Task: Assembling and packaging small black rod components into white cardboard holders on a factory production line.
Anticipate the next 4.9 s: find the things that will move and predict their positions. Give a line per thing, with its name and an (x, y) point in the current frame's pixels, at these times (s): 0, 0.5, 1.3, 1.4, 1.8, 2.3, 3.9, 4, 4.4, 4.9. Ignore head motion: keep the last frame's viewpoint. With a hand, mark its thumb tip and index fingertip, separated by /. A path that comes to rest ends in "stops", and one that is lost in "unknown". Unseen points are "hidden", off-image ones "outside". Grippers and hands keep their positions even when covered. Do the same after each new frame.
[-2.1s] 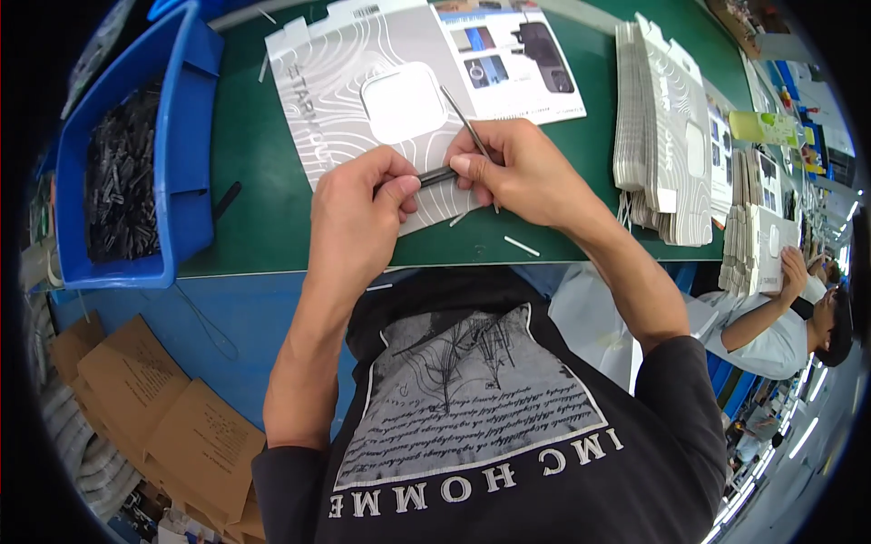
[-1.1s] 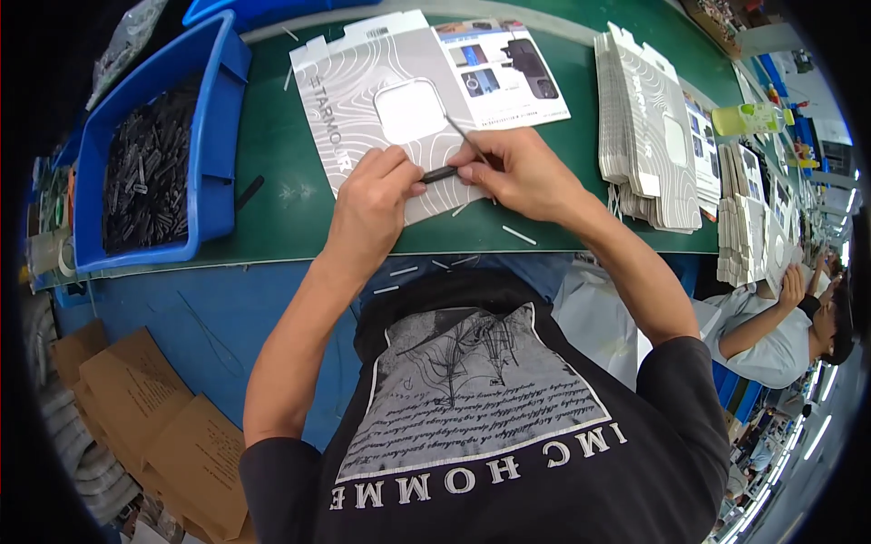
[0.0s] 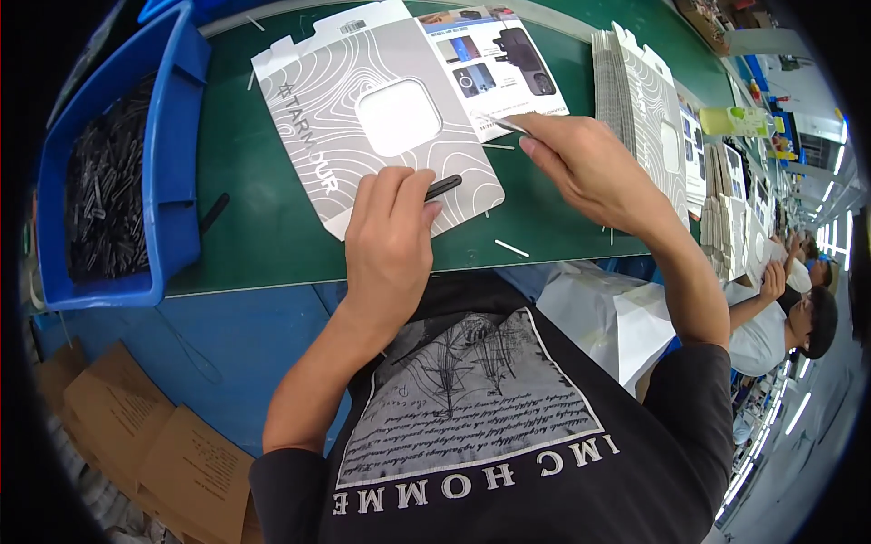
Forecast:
grey and white printed cardboard holder: (412, 103) (409, 96) (404, 100) (409, 100) (406, 96) (419, 94) outside outside outside outside
thin metal pry tool: (517, 129) (463, 185) (433, 186) (436, 186) (487, 172) (486, 174) (717, 148) (713, 153) (696, 159) (693, 158)
black plastic slotted clip: (440, 188) (409, 155) (382, 171) (386, 173) (409, 145) (432, 141) (718, 33) (727, 31) outside (708, 25)
left hand: (430, 203)/(435, 187) (427, 213)/(429, 171) (431, 209)/(440, 171) (432, 213)/(440, 172) (448, 208)/(451, 156) (459, 201)/(463, 157) (522, 54)/(528, 29) (543, 16)/outside outside (632, 148)/(609, 86)
right hand: (535, 152)/(526, 141) (508, 181)/(501, 170) (481, 184)/(483, 184) (484, 185)/(485, 186) (540, 174)/(545, 174) (537, 173)/(543, 171) (715, 155)/(712, 150) (711, 156)/(710, 151) (696, 162)/(697, 160) (699, 163)/(696, 162)

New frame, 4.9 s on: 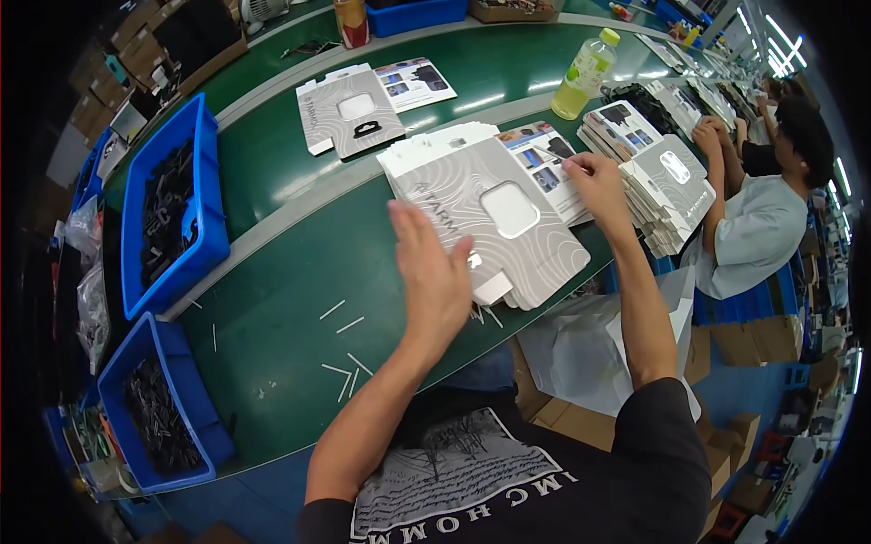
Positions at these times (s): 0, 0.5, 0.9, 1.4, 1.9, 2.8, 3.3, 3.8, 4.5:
grey and white printed cardboard holder: (514, 196) (521, 195) (471, 207) (278, 286) (336, 320) (337, 315) (303, 321) (298, 322) (285, 337)
thin metal pry tool: (569, 162) (594, 156) (491, 139) (323, 139) (245, 156) (142, 196) (346, 317) (356, 295) (406, 275)
black plastic hang tab: hidden hidden hidden hidden hidden hidden (345, 359) (346, 335) hidden
left hand: (463, 238)/(409, 205) (483, 256)/(438, 213) (496, 349)/(463, 273) (404, 386)/(352, 343) (407, 407)/(375, 372) (375, 405)/(372, 388) (311, 372)/(318, 373) (317, 373)/(321, 367) (367, 361)/(357, 347)
right hand: (575, 162)/(577, 161) (591, 156)/(595, 157) (591, 125)/(580, 131) (320, 151)/(342, 145) (203, 210)/(202, 204) (168, 196)/(171, 188) (355, 340)/(357, 343) (356, 336)/(357, 340) (365, 300)/(356, 284)

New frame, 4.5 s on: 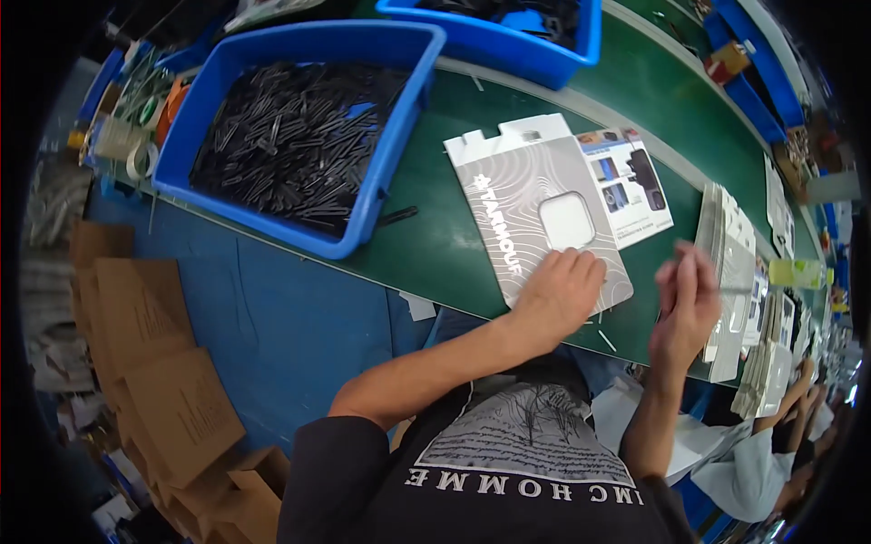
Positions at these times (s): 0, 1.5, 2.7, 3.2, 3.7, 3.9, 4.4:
thin metal pry tool: (728, 290) (589, 255) (572, 244) (593, 250) (589, 257) (592, 255) (600, 273)
left hand: (590, 291)/(598, 275) (552, 283)/(566, 244) (539, 266)/(547, 262) (553, 278)/(561, 272) (557, 281)/(564, 276) (550, 284)/(566, 268) (555, 292)/(571, 247)
right hand: (681, 266)/(676, 247) (589, 274)/(588, 266) (582, 269)/(575, 266) (602, 266)/(603, 264) (599, 268)/(607, 268) (603, 269)/(609, 267) (629, 282)/(631, 280)

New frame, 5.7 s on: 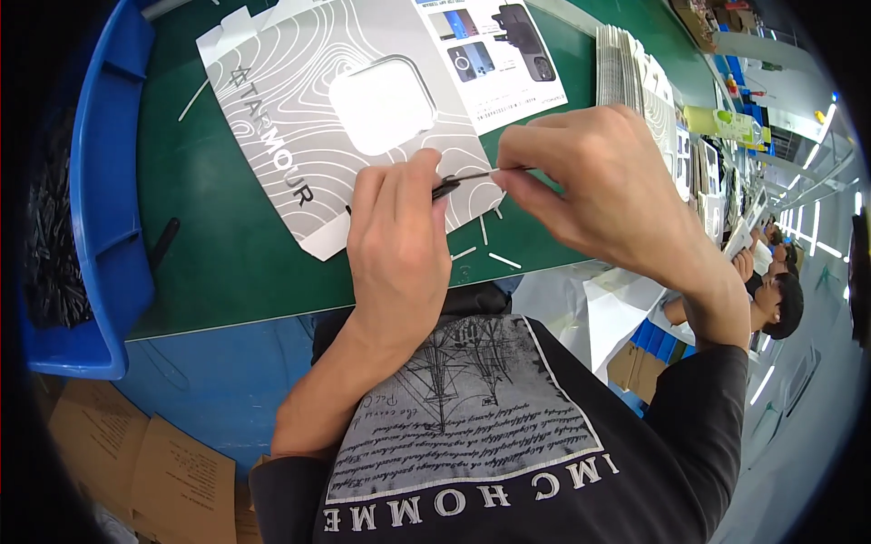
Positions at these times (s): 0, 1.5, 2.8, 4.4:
grey and white printed cardboard holder: (400, 90) (428, 80) (735, 41) (735, 41)
grey and white printed cardboard holder: (676, 143) (676, 143) (676, 143) (585, 114)
thin metal pry tool: (482, 174) (701, 157) (676, 162) hidden
black plastic hang tab: hidden (456, 232) (659, 18) hidden
black plastic slotted clip: (444, 189) (447, 218) (663, 15) hidden
left hand: (431, 208)/(446, 159) (436, 247)/(452, 235) (628, 188)/(639, 118) (471, 121)/(457, 60)
right hand: (535, 174)/(546, 172) (699, 164)/(696, 159) (674, 162)/(671, 167) (708, 142)/(696, 130)

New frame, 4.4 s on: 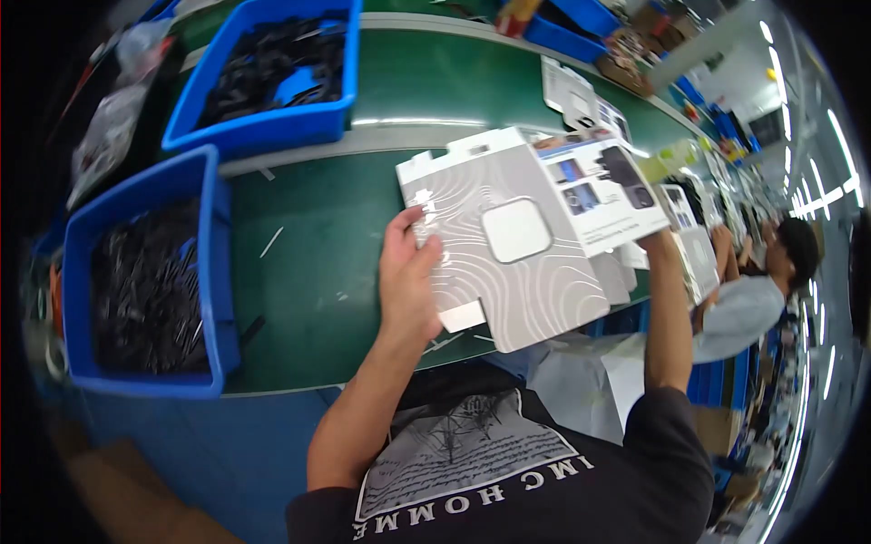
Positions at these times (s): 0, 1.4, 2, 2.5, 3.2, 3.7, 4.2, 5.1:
grey and white printed cardboard holder: (531, 215) (390, 261) (384, 243) (449, 211) (423, 206) (403, 218) (370, 255) (384, 227)
thin metal pry tool: hidden (270, 104) outside (465, 259) (481, 258) (306, 257) (178, 260) (382, 209)
black plastic hang tab: hidden hidden hidden (461, 254) (451, 256) (446, 267) (433, 278) (412, 297)
left hand: (443, 246)/(428, 208) (416, 368)/(416, 345) (386, 329)/(394, 316) (445, 261)/(442, 256) (439, 268)/(446, 261) (439, 280)/(445, 269) (443, 289)/(441, 280) (402, 308)/(403, 276)
right hand: (646, 186)/(632, 182) (291, 101)/(290, 98) (312, 15)/(299, 23) (456, 271)/(457, 281) (457, 266)/(453, 274) (487, 251)/(470, 255) (193, 228)/(189, 227) (353, 219)/(346, 217)

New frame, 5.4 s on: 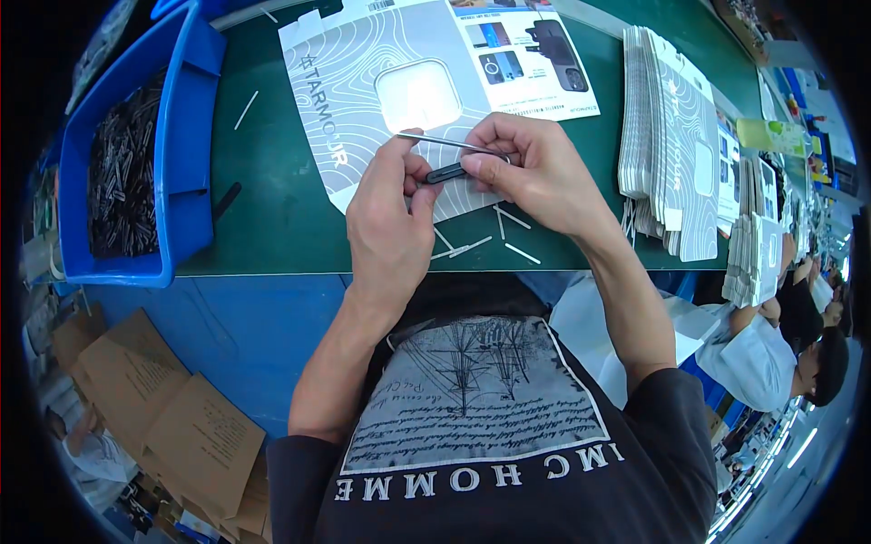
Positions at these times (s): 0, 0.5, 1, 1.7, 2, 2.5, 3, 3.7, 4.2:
thin metal pry tool: (461, 146) (464, 151) (464, 155) (461, 162) (464, 162) (470, 161) (474, 167) (502, 164) (479, 164)
black plastic slotted clip: (446, 173) (448, 180) (449, 179) (446, 179) (446, 175) (448, 170) (448, 175) (460, 179) (468, 180)
left hand: (425, 197)/(421, 140) (416, 191)/(422, 184) (416, 184)/(425, 184) (422, 187)/(433, 178) (426, 191)/(433, 181) (431, 186)/(433, 180) (430, 190)/(434, 182) (454, 195)/(465, 146) (460, 196)/(477, 155)
right hand: (468, 169)/(465, 163) (470, 172)/(466, 167) (481, 175)/(479, 179) (486, 176)/(486, 180) (487, 176)/(489, 173) (484, 172)/(492, 170) (480, 168)/(489, 166) (545, 168)/(543, 162) (525, 160)/(528, 155)

